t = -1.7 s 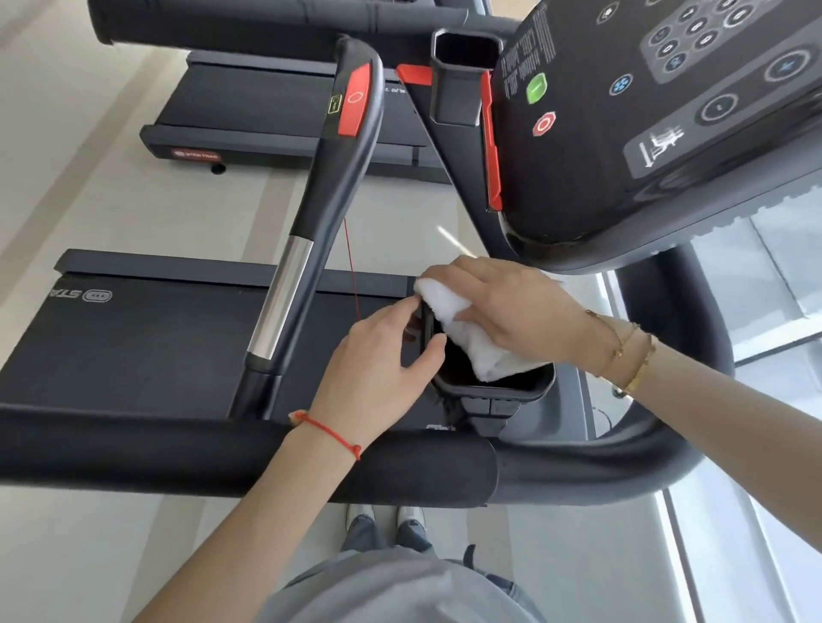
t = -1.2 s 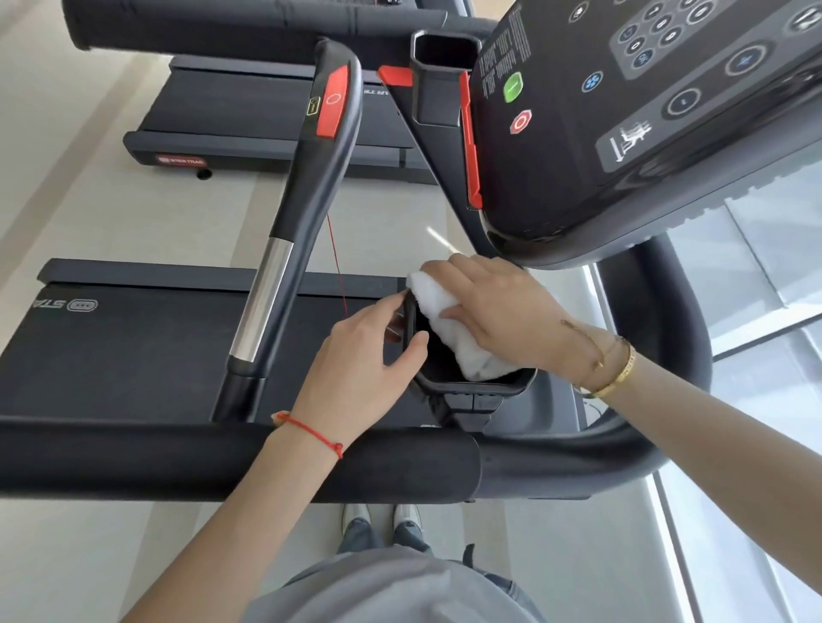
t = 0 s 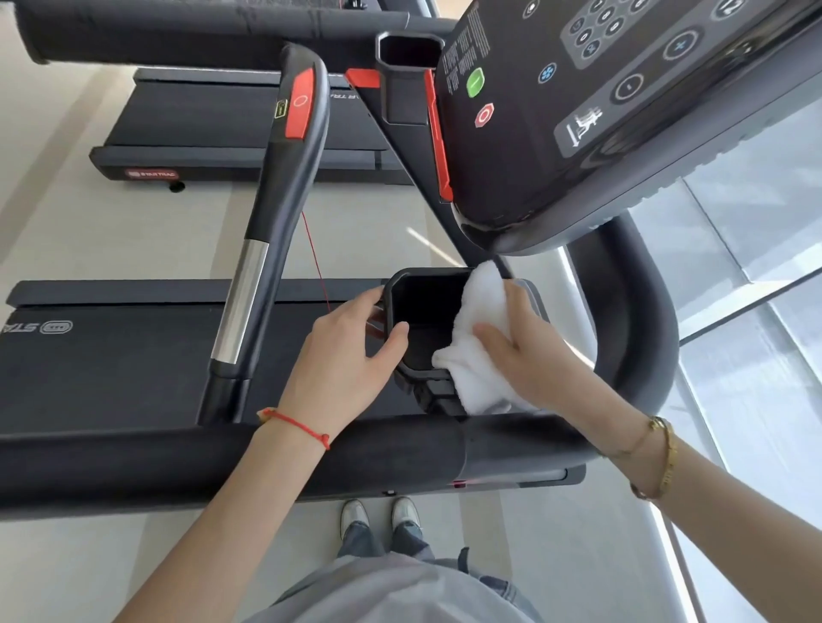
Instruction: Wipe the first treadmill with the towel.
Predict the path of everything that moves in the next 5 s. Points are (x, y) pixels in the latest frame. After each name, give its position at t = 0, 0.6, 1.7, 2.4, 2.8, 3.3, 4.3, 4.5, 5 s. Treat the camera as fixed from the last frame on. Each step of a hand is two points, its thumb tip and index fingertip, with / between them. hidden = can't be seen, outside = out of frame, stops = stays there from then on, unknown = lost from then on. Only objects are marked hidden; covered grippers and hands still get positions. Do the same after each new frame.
white towel: (480, 339) (445, 320) (517, 391) (504, 388) (492, 389) (485, 348) (482, 352) (482, 331) (480, 323)
left hand: (403, 324)/(401, 288) (403, 322)/(398, 298) (391, 308)/(398, 297) (388, 305)/(398, 286) (389, 306)/(396, 282) (395, 314)/(396, 283) stops
right hand: (478, 323)/(491, 293) (420, 298)/(392, 255) (518, 387)/(476, 333) (467, 380)/(480, 362) (458, 383)/(471, 368) (478, 311)/(488, 273) (452, 339)/(501, 270) (466, 317)/(475, 259) (466, 311)/(453, 253)

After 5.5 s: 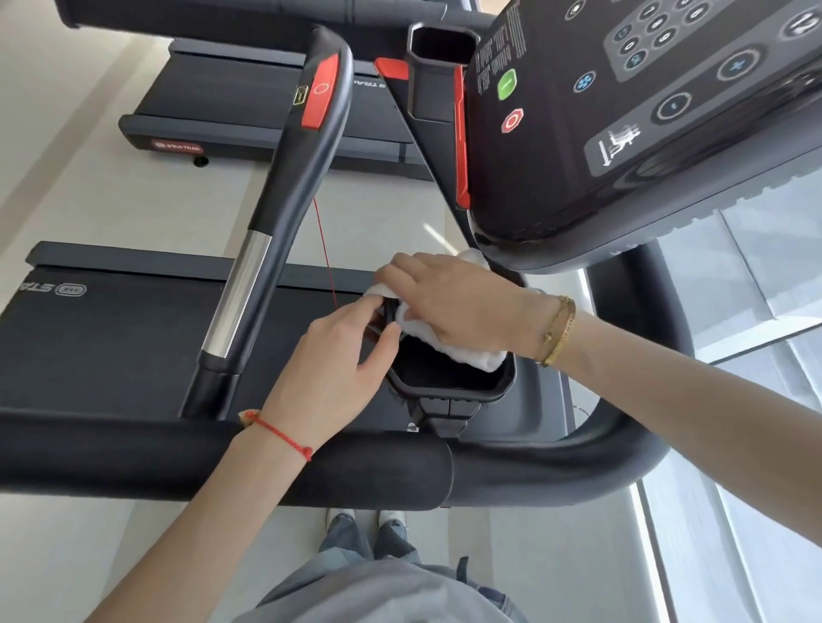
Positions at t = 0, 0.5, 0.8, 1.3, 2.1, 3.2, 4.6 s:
white towel: (439, 321) (461, 326) (436, 324) (490, 347) (508, 367) (426, 409) (476, 372)
left hand: (396, 324)/(396, 300) (397, 323)/(400, 293) (396, 325)/(400, 298) (397, 325)/(400, 291) (394, 324)/(403, 296) (369, 309)/(398, 301) (392, 329)/(400, 292)
right hand: (414, 314)/(384, 276) (450, 311)/(433, 269) (427, 304)/(403, 268) (475, 320)/(500, 323) (509, 347)/(506, 321) (399, 407)/(405, 405) (476, 357)/(490, 366)

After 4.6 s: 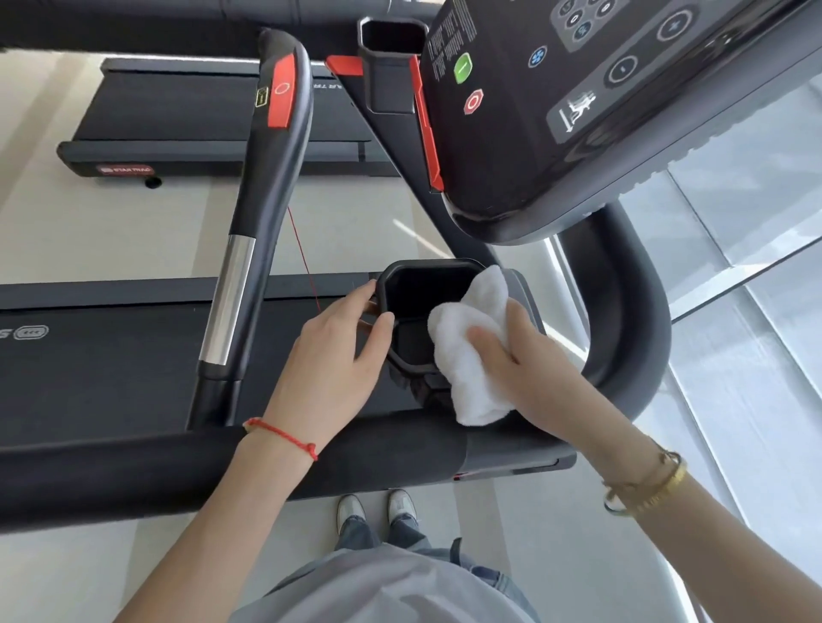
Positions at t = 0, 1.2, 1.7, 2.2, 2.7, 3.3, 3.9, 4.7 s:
white towel: (473, 344) (460, 308) (461, 311) (470, 318) (473, 323) (453, 382) (463, 373) (486, 350)
right hand: (470, 330)/(484, 337) (445, 300)/(442, 262) (444, 285)/(441, 254) (466, 283)/(484, 292) (467, 296)/(483, 298) (418, 381)/(420, 346) (427, 382)/(441, 348) (498, 346)/(477, 327)

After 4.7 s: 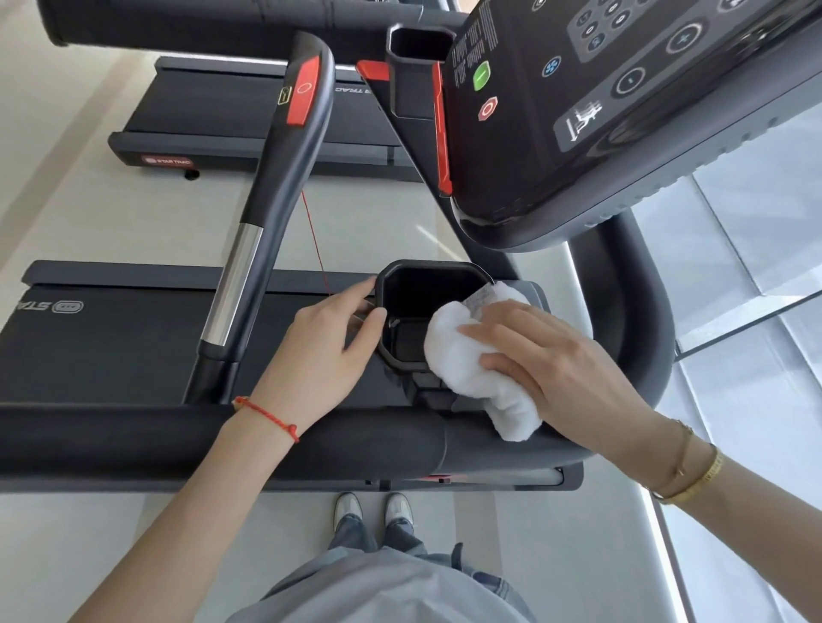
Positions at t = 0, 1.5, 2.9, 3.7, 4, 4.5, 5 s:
white towel: (478, 355) (447, 307) (470, 322) (429, 314) (477, 325) (455, 371) (464, 384)
right hand: (490, 352)/(471, 331) (448, 299)/(433, 247) (460, 305)/(474, 270) (420, 297)/(407, 256) (459, 315)/(485, 270) (431, 385)/(427, 331) (447, 393)/(439, 363)

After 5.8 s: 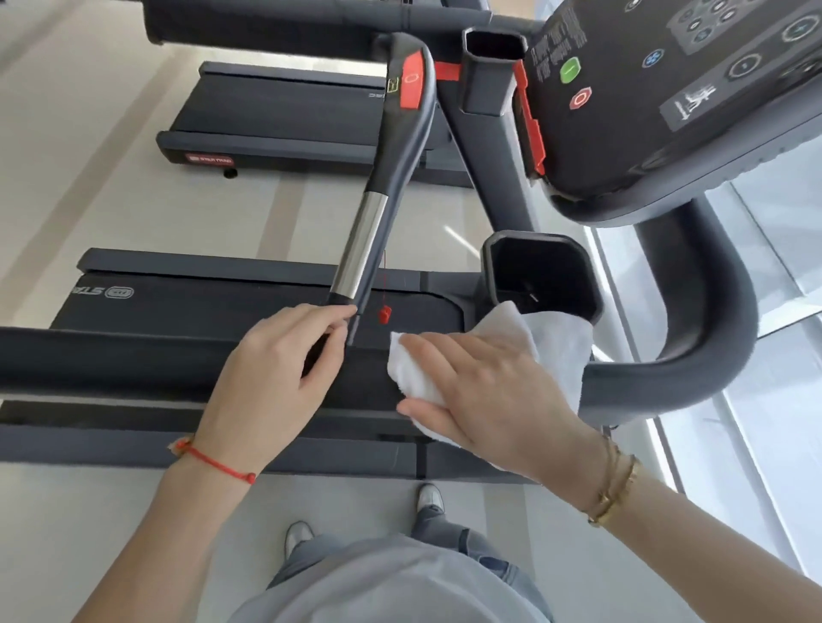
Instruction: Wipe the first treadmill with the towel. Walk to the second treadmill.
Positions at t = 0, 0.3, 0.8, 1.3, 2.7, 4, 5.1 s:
white towel: (495, 362) (375, 374) (299, 384) (239, 379) outside outside outside
left hand: (338, 334)/(353, 311) (202, 340)/(222, 320) (129, 341)/(152, 329) (27, 331)/(53, 324) outside outside outside
right hand: (401, 392)/(418, 348) (269, 353)/(312, 342) (218, 376)/(268, 333) (146, 354)/(212, 338) outside outside outside

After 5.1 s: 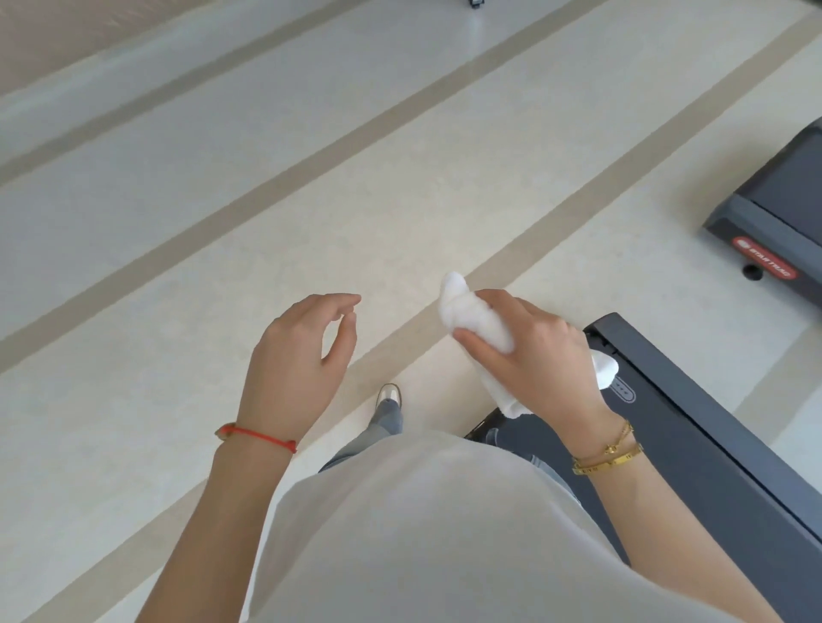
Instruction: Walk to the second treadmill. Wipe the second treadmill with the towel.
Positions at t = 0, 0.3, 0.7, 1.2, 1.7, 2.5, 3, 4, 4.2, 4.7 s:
white towel: (498, 342) (472, 251) (544, 190) (735, 100) outside outside outside outside outside outside
left hand: (343, 319)/(356, 305) (354, 188)/(369, 183) (453, 111)/(464, 113) (661, 19)/(672, 26) outside outside outside outside outside unknown
right hand: (465, 331)/(477, 304) (447, 230)/(468, 219) (523, 165)/(546, 165) (727, 72)/(746, 83) outside outside outside outside outside outside

